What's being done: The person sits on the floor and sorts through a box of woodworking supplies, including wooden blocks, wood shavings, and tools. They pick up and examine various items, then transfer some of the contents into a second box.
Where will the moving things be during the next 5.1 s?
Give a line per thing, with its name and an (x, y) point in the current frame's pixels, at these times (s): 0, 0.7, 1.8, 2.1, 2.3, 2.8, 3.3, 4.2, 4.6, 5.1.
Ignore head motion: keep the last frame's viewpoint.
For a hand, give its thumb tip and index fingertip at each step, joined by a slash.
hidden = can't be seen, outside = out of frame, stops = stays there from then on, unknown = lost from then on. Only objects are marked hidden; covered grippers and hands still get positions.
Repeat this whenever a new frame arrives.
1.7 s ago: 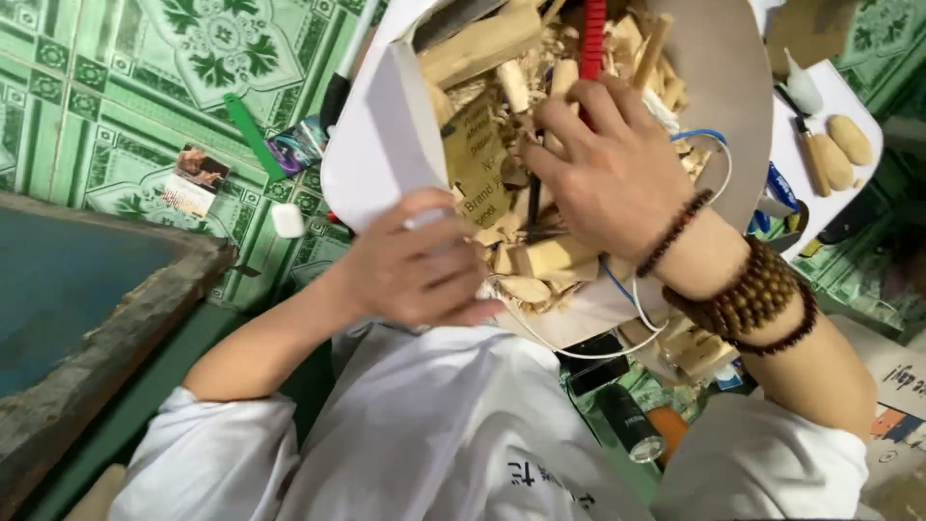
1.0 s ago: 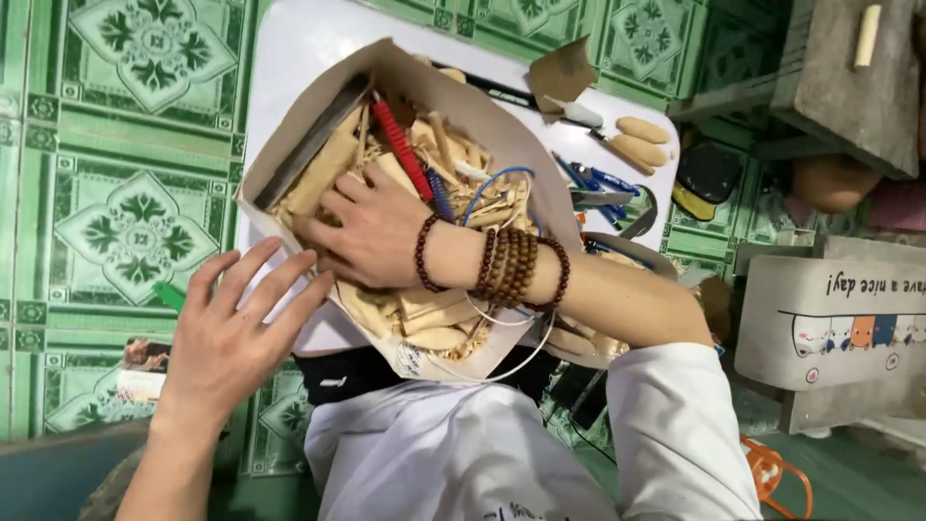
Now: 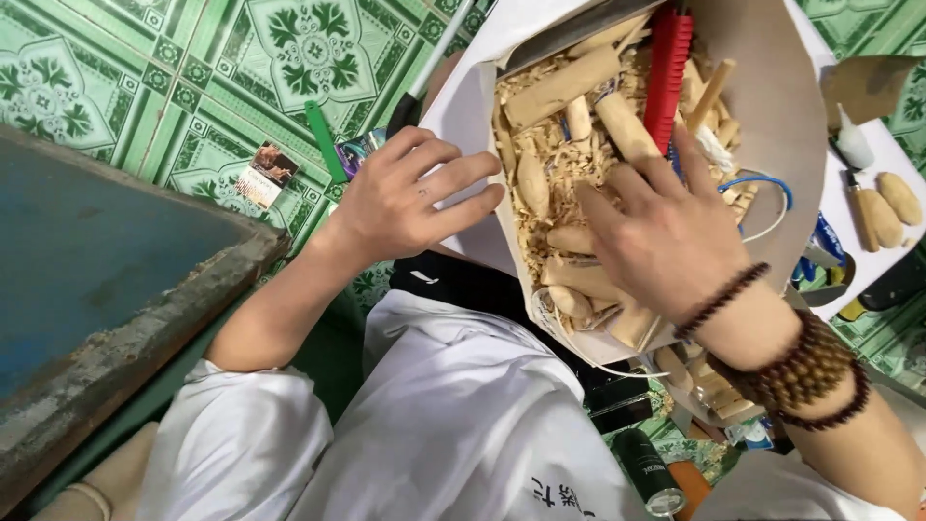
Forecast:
large white paper box of wood scraps: (651, 166) (654, 151) (654, 171) (658, 158) (662, 156) (653, 157) (654, 163) (631, 198) (607, 204) (612, 167)
thick wooden block: (561, 87) (561, 87) (542, 102) (562, 163) (571, 179) (556, 160) (545, 169) stops
flat grey metal file: (572, 32) (572, 32) (546, 41) (547, 142) (559, 158) (541, 139) (598, 135) stops
red utility knife: (667, 75) (667, 75) (671, 42) (672, 34) (669, 64) (610, 72) (611, 112) stops
black sandpaper square: hidden (704, 193) (651, 234) stops
oval carved wooden piece: (532, 184) hidden (555, 157) (562, 121) (567, 95) stops
left hand: (475, 177)/(491, 185) (479, 183)/(502, 184) (494, 183)/(514, 190) (484, 181)/(510, 189) (484, 183)/(511, 191) (483, 184)/(508, 191) (489, 180)/(504, 191) (562, 35)/(510, 61) (526, 61)/(486, 99) (465, 21)/(415, 68)
right hand: (557, 258)/(586, 204) (538, 253)/(526, 189) (539, 170)/(551, 44) (538, 194)/(582, 120) (566, 213)/(590, 150) (564, 179)/(569, 122) (760, 295)/(781, 249) (644, 351)/(727, 310) (634, 338)/(650, 299) (650, 347)/(675, 291)

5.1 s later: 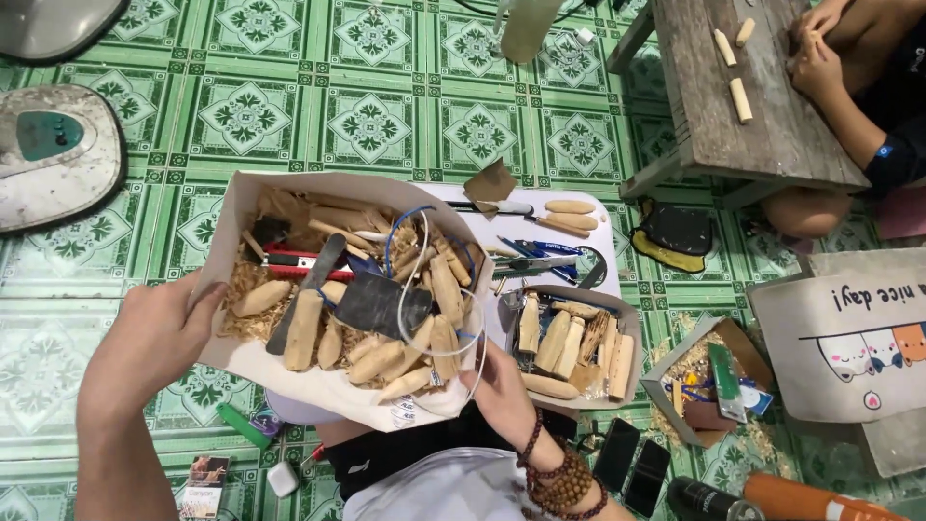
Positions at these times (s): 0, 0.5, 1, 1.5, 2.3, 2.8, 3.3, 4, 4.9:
large white paper box of wood scraps: (347, 297) (473, 222) (723, 189) (760, 252) (778, 321) (817, 362) (845, 390) (911, 405) hidden
brown cardboard box of supplies: (709, 381) (709, 381) (709, 381) (709, 381) (709, 381) (709, 381) (709, 381) (709, 381) (720, 365)
green flat packet: (725, 381) (725, 381) (725, 381) (725, 381) (725, 381) (725, 381) (725, 381) (725, 381) (707, 340)
left hand: (218, 290)/(212, 322) (317, 222)/(293, 254) (601, 150)/(647, 124) (668, 176)/(664, 175) (691, 207)/(683, 198) (578, 254)/(577, 232) (485, 298)/(488, 273) (431, 304)/(434, 280) (440, 306)/(441, 290)
right hand: (461, 369)/(455, 330) (579, 307)/(571, 297) (764, 273)/(754, 272) (798, 340)/(784, 323) (780, 386)/(779, 374) unknown

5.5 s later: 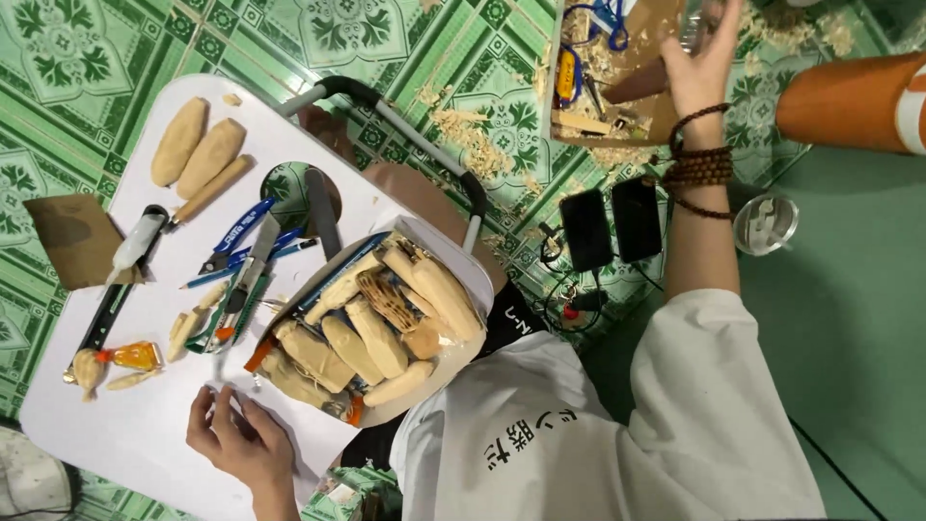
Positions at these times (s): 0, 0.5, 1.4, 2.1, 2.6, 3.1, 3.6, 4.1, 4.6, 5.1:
brown cardboard box of supplies: (622, 65) (628, 71) (603, 66) stops
green flat packet: (697, 26) (666, 28) hidden hidden hidden hidden hidden hidden hidden hidden
left hand: (240, 398)/(223, 387) (246, 398)/(225, 389) (244, 397)/(231, 383) (245, 400)/(231, 384) (245, 410)/(230, 394) (233, 417)/(217, 405) (247, 414)/(238, 398) (244, 417)/(238, 398) (232, 419)/(227, 401) (232, 416)/(226, 399)
right hand: (665, 30)/outside (560, 108)/(595, 28) (696, 29)/(704, 24) (625, 127)/(633, 108) (650, 95)/(670, 99) (580, 87)/(581, 99) (500, 191)/(489, 212) (504, 210)/(502, 233) (507, 256)/(504, 252) (474, 355)/(461, 334)

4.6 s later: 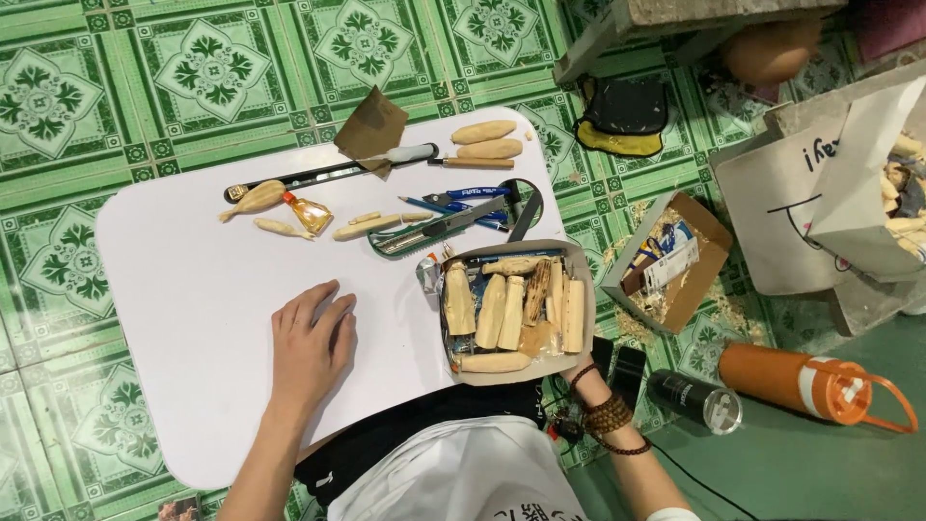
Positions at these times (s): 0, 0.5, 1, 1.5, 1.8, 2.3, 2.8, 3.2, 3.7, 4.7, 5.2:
small tray of wooden blocks: (514, 311) (514, 311) (514, 311) (514, 311) (514, 311) (526, 308) (417, 365) (312, 369) (223, 341) (234, 346) (234, 346)
black-handled carving knife: hidden hidden hidden hidden hidden hidden (200, 367) (200, 367) (200, 367) (384, 308) (396, 306)
small brass tube: hidden hidden hidden hidden hidden hidden hidden hidden hidden (363, 312) (340, 349)
left hand: (348, 316)/(352, 300) (348, 314)/(352, 299) (347, 317)/(354, 303) (337, 319)/(342, 307) (343, 323)/(343, 307) (355, 337)/(349, 319) (324, 385)/(311, 344) (188, 417)/(166, 379) (112, 382)/(92, 355) (147, 381)/(152, 373) (112, 447)/(116, 430)
right hand: (557, 344)/(550, 343) (502, 406)/(499, 384) (503, 410)/(503, 392) (507, 417)/(513, 415) (617, 333)/(609, 341) (579, 327)/(584, 290) (519, 355)/(516, 315) (420, 351)/(411, 313) (322, 359)/(313, 307) (407, 323)/(399, 307) (343, 348)/(353, 351)

